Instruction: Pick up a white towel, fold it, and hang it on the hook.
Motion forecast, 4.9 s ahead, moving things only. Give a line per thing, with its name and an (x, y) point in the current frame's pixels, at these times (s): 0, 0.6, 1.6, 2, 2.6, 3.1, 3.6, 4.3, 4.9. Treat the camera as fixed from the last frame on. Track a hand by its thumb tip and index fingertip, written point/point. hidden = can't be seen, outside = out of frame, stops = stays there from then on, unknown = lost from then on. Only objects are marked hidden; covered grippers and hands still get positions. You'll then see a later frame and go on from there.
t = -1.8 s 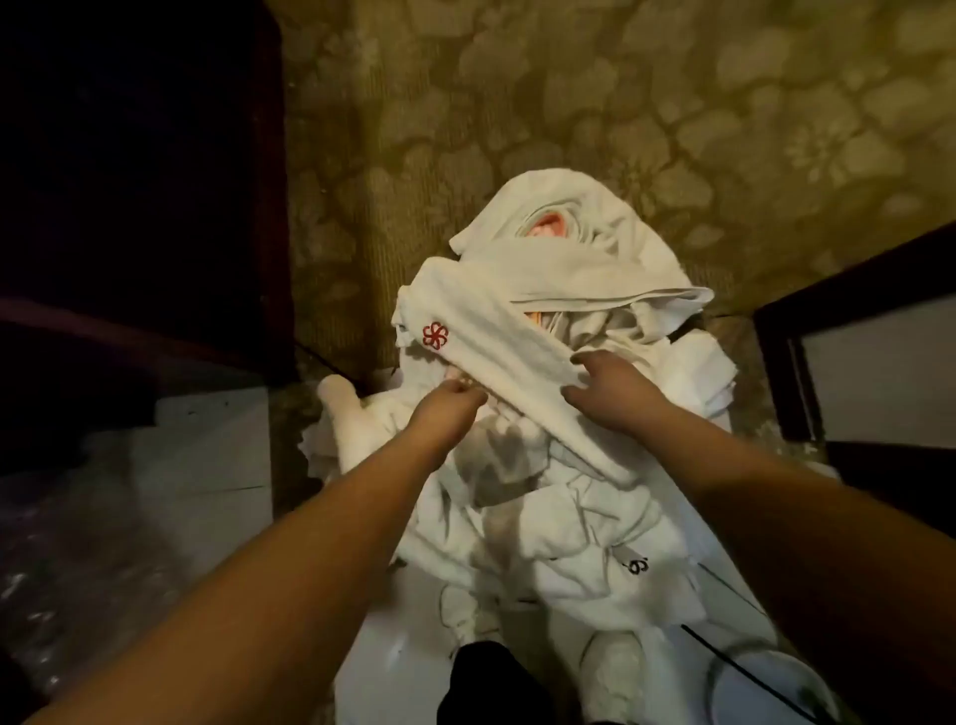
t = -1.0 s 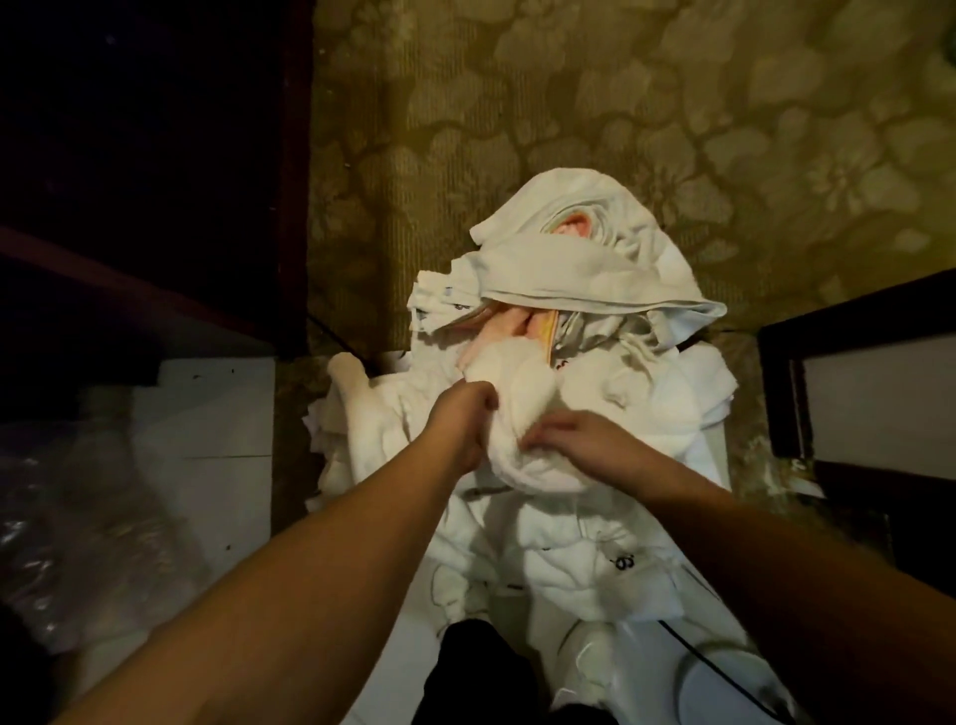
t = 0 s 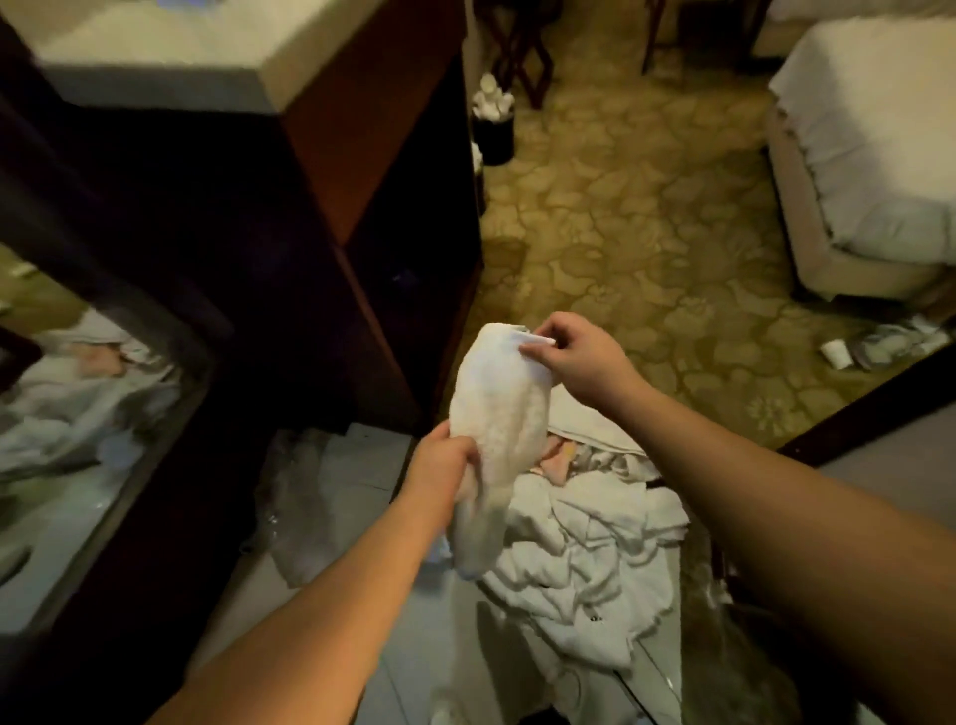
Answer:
white towel with red flower emblem: (497, 441) outside hidden hidden hidden hidden hidden hidden hidden
left hand: (479, 460)/(490, 427) outside unknown
right hand: (523, 347)/(533, 349) outside unknown

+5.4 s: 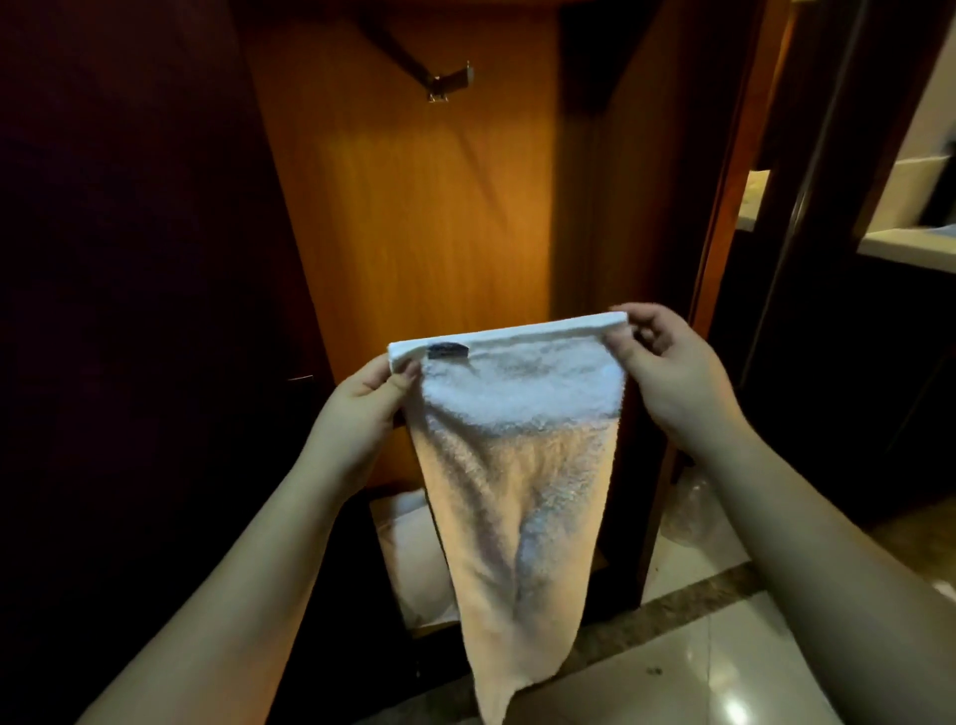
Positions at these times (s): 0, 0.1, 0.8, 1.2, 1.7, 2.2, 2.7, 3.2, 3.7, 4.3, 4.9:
white towel with red flower emblem: (515, 508) (521, 511) (510, 546) (513, 553) (520, 557) (524, 595) (513, 593) (521, 559) (524, 517) (473, 480) (468, 487)
left hand: (419, 359)/(436, 352) (427, 365)/(446, 358) (448, 386)/(472, 385) (426, 397)/(453, 398) (430, 405)/(455, 406) (489, 460)/(512, 451) (499, 484)/(528, 472) (433, 421)/(445, 416) (502, 401)/(515, 386) (467, 339)/(468, 326) (454, 327)/(452, 314)
right hand: (606, 332)/(610, 307) (619, 325)/(617, 329) (592, 393)/(566, 409) (603, 383)/(593, 418) (568, 414)/(566, 417) (534, 447)/(516, 450) (505, 461)/(490, 434) (549, 366)/(513, 394) (566, 296)/(501, 326) (487, 491)/(510, 468) (499, 464)/(509, 449)

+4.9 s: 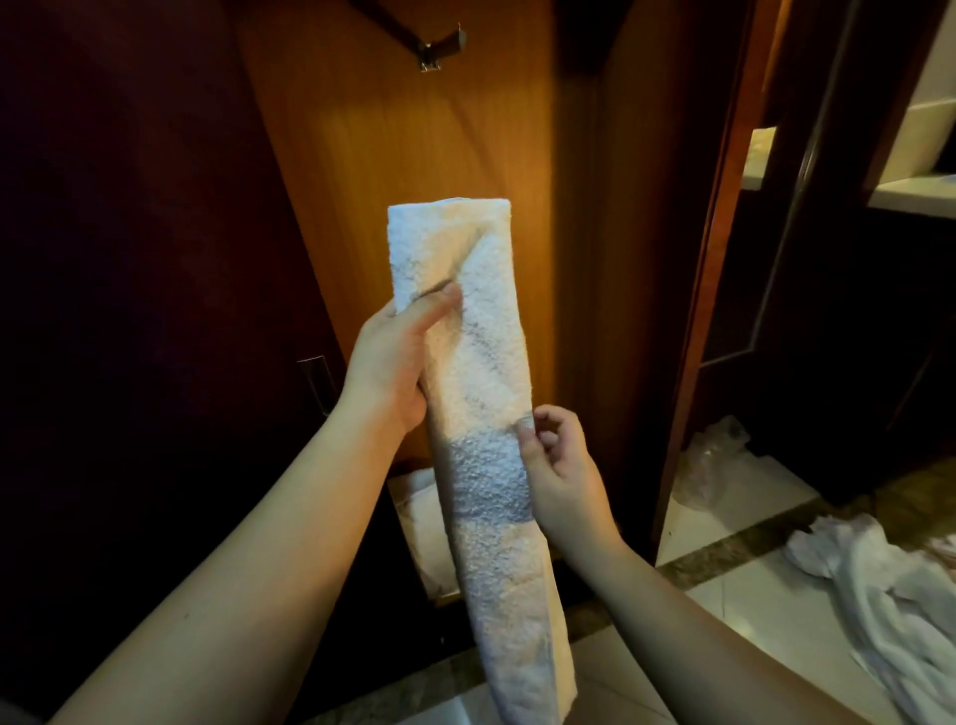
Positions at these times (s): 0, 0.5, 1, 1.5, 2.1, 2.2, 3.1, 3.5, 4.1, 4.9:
white towel with red flower emblem: (482, 448) (483, 448) (509, 457) (530, 504) (548, 482) (538, 450) (547, 300) (543, 292) (585, 304) (543, 340)
left hand: (460, 292)/(457, 281) (447, 286)/(441, 277) (421, 278)/(418, 273) (457, 310)/(438, 325) (450, 353)/(471, 390) (455, 351)/(474, 384) (521, 368)/(511, 391) (515, 384)/(502, 360) (366, 391)/(368, 376) (328, 405)/(323, 394)
right hand: (512, 425)/(520, 411) (520, 417)/(521, 424) (498, 422)/(517, 405) (561, 528)/(522, 507) (567, 391)/(520, 381) (550, 348)/(525, 340) (540, 224)/(552, 252) (542, 227)/(538, 265) (652, 258)/(651, 253) (623, 305)/(627, 303)

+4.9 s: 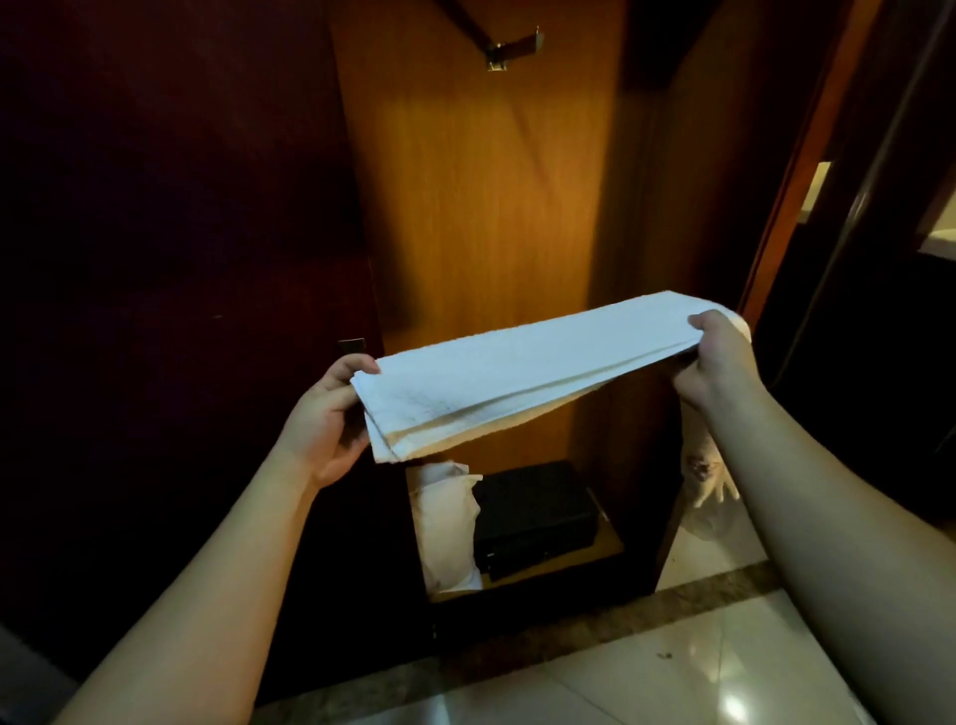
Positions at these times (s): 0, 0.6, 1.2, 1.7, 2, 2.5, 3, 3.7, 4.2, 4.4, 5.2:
white towel with red flower emblem: (597, 347) (612, 353) (628, 292) (666, 202) (643, 181) (563, 85) (533, 2) (514, 30) (501, 46) (499, 56) (512, 120)
left hand: (379, 386)/(380, 374) (428, 471)/(422, 445) (526, 401)/(546, 409) (625, 237)/(630, 231) (560, 195)/(579, 189) (500, 67)/(518, 99) outside/(492, 10) (461, 3)/(459, 47) (454, 56)/(456, 94) (479, 89)/(478, 117) (504, 202)/(499, 215)
right hand: (680, 322)/(680, 320) (682, 321)/(675, 318) (639, 272)/(632, 271) (650, 199)/(636, 206) (688, 175)/(674, 187) (647, 101)/(639, 95) outside outside/(553, 31) (556, 52)/(538, 68) (535, 91)/(527, 99) (538, 189)/(541, 199)

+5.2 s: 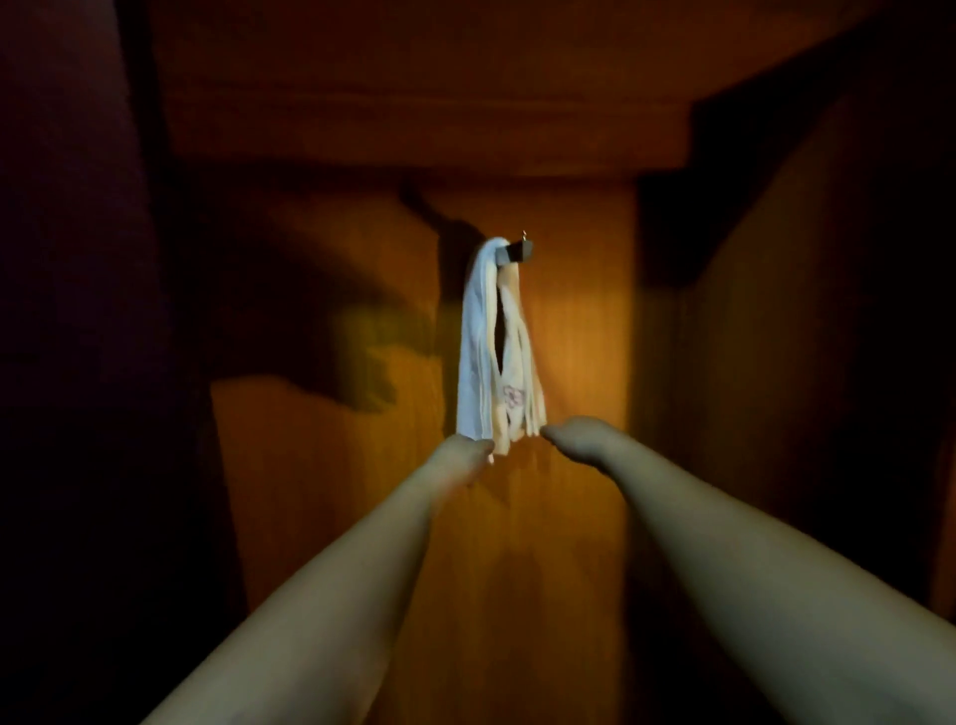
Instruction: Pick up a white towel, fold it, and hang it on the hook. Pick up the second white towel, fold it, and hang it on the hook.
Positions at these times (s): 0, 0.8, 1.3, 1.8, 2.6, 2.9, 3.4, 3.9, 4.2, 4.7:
left hand: (492, 443)/(487, 456) outside outside outside outside outside outside outside outside outside
right hand: (541, 425)/(547, 433) outside unknown

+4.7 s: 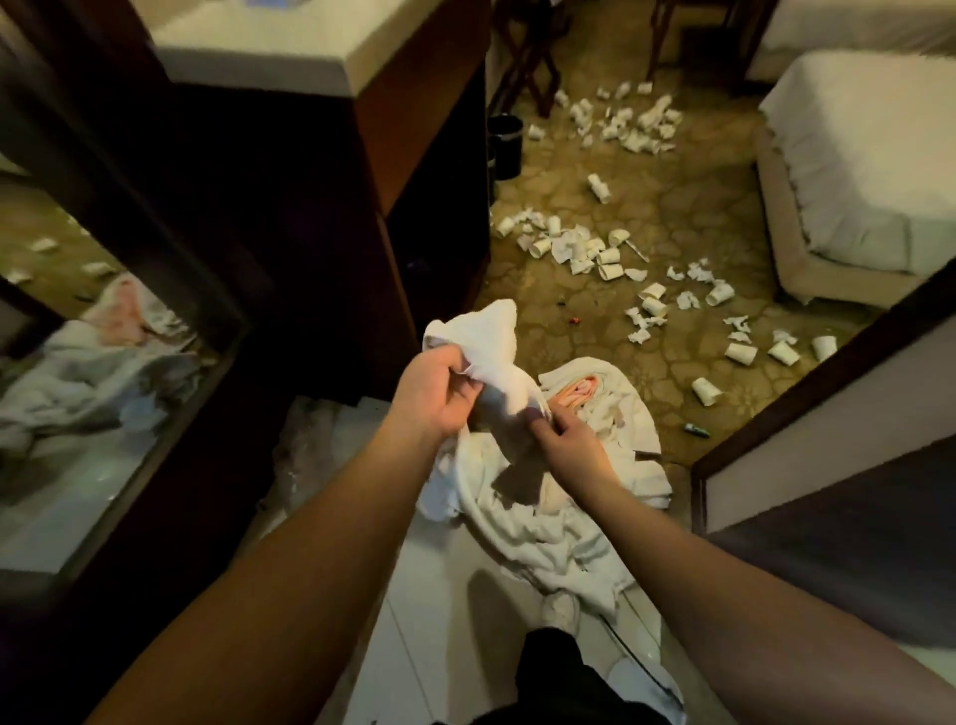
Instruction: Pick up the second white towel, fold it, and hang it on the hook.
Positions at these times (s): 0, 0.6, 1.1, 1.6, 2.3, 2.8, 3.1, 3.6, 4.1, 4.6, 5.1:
white towel with red pinwheel emblem: (496, 374) (412, 569) outside outside hidden hidden hidden hidden hidden hidden hidden
left hand: (467, 362)/(467, 338) (271, 532)/(301, 533) outside unknown
right hand: (529, 415)/(524, 419) (398, 588)/(380, 608) outside unknown

